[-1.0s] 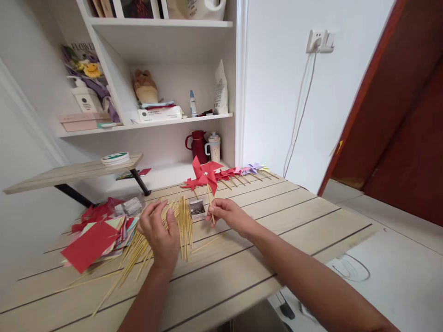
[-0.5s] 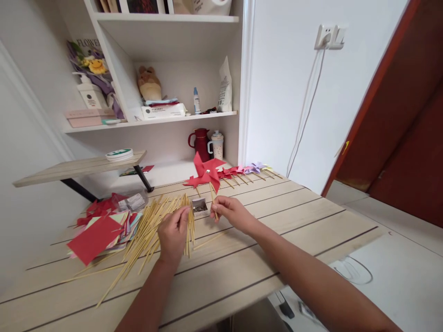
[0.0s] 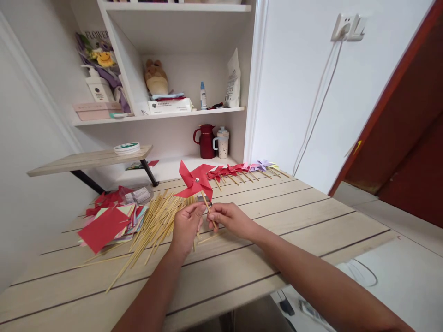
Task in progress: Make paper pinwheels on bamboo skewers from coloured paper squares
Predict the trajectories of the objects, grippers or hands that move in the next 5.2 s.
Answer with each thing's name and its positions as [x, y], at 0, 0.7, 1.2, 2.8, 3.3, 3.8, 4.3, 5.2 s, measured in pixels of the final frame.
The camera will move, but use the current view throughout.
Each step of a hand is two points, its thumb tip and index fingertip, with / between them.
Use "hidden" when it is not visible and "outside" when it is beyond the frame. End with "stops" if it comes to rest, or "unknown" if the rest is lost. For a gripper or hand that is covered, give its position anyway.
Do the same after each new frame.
red paper pinwheel on a skewer: [197, 182] [179, 183] [184, 183] [202, 176] [200, 178] stops
left hand: [206, 204]/[208, 205] [195, 199]/[197, 202] [198, 201]/[201, 203] [191, 206]/[196, 212] [192, 206]/[196, 210] [193, 205]/[197, 213] [197, 207]/[201, 216] [204, 217]/[203, 229]
right hand: [207, 216]/[213, 224] [206, 219]/[208, 213] [208, 216]/[210, 216] [214, 188]/[214, 186] [214, 189]/[217, 188] [210, 182]/[216, 185] [211, 187]/[213, 185] [206, 181]/[214, 182]

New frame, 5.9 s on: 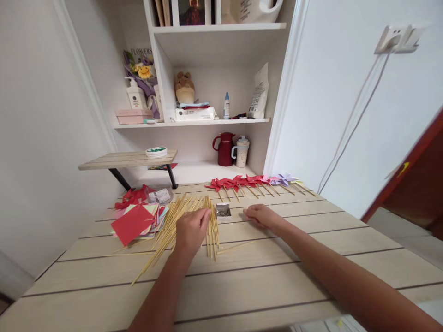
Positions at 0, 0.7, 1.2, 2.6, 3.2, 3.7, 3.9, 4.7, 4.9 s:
red paper square with diagonal slits: [133, 224] [133, 224] [135, 217] [229, 200] [243, 200] [239, 202] [240, 204] [239, 210] [238, 209]
left hand: [206, 211]/[209, 214] [125, 242]/[127, 225] [125, 228]/[130, 232] [216, 211]/[224, 205] [227, 208]/[229, 198] [197, 200]/[207, 202] [226, 210]/[229, 211] [232, 211]/[235, 229] [236, 214]/[233, 227]
right hand: [243, 206]/[248, 216] [247, 209]/[253, 218] [247, 210]/[252, 218] [238, 217]/[224, 197] [243, 205]/[247, 191] [241, 208]/[242, 193] [241, 208]/[244, 193] [243, 206]/[241, 199] [244, 207]/[243, 199]

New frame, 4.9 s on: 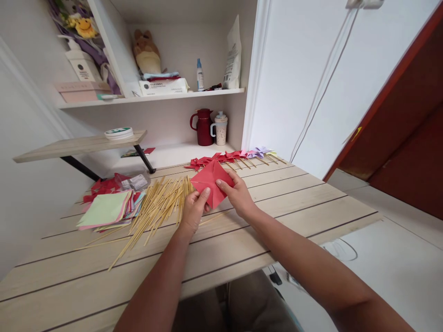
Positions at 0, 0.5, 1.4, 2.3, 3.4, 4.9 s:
red paper square with diagonal slits: [212, 184] [209, 182] [209, 181] [219, 188] [201, 185] [207, 183]
left hand: [209, 189]/[209, 201] [205, 186]/[205, 199] [204, 186]/[205, 201] [210, 187]/[213, 182] [196, 181]/[197, 179] [210, 186]/[206, 182]
right hand: [216, 180]/[217, 174] [214, 185]/[218, 168] [216, 183]/[220, 168] [223, 178]/[224, 161] [212, 197]/[208, 191] [212, 193]/[211, 189]

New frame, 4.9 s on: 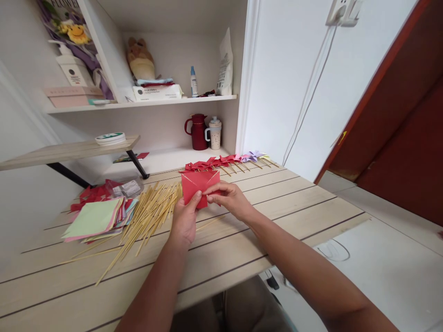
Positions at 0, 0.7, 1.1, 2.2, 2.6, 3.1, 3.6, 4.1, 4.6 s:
red paper square with diagonal slits: [201, 188] [203, 189] [203, 188] [208, 192] [213, 193] [214, 181] [210, 186] [208, 188] [201, 188]
left hand: [204, 191]/[200, 187] [205, 192]/[202, 190] [205, 191]/[203, 190] [208, 194]/[205, 192] [214, 198]/[212, 198] [189, 188]/[196, 181] [211, 193]/[208, 185] [207, 192]/[205, 189] [198, 190]/[197, 189]
right hand: [206, 199]/[205, 195] [207, 195]/[213, 197] [207, 196]/[214, 199] [212, 187]/[213, 171] [212, 194]/[214, 192] [216, 181]/[216, 184] [212, 185]/[211, 185] [209, 188]/[209, 186] [215, 184]/[222, 176]

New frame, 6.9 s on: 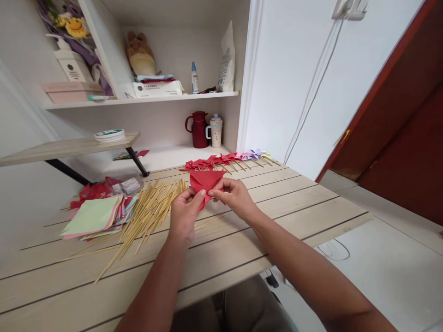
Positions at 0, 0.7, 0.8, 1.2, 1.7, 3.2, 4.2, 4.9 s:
left hand: [206, 190]/[205, 190] [204, 189]/[202, 190] [204, 189]/[202, 191] [205, 190]/[202, 195] [207, 190]/[204, 193] [208, 193]/[208, 196] [211, 192]/[207, 189] [198, 188]/[194, 191]
right hand: [206, 191]/[215, 196] [207, 191]/[216, 193] [207, 190]/[216, 193] [207, 191]/[217, 194] [207, 190]/[217, 193] [211, 193]/[213, 192] [211, 191]/[210, 188] [218, 178]/[220, 174]

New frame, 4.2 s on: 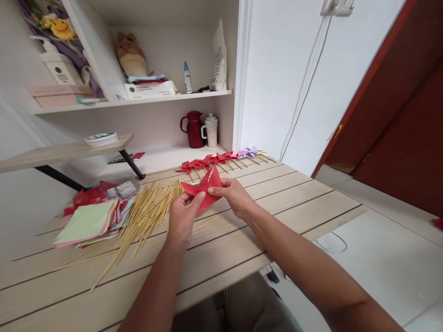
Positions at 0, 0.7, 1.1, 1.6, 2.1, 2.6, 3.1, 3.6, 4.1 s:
red paper square with diagonal slits: [206, 190] [194, 190] [197, 195] [196, 195] [208, 200] [203, 194] stops
left hand: [207, 192]/[203, 189] [193, 189]/[190, 192] [196, 191]/[193, 194] [196, 191]/[193, 192] [207, 197]/[204, 199] [201, 195]/[197, 198] [198, 194]/[197, 191] [197, 195]/[198, 191] [203, 195]/[201, 196]
right hand: [207, 191]/[206, 189] [213, 178]/[215, 174] [210, 186]/[208, 186] [211, 185]/[207, 187] [214, 187]/[212, 177] [211, 191]/[209, 174] [212, 195]/[207, 169] [210, 195]/[206, 189] [208, 200]/[210, 198]

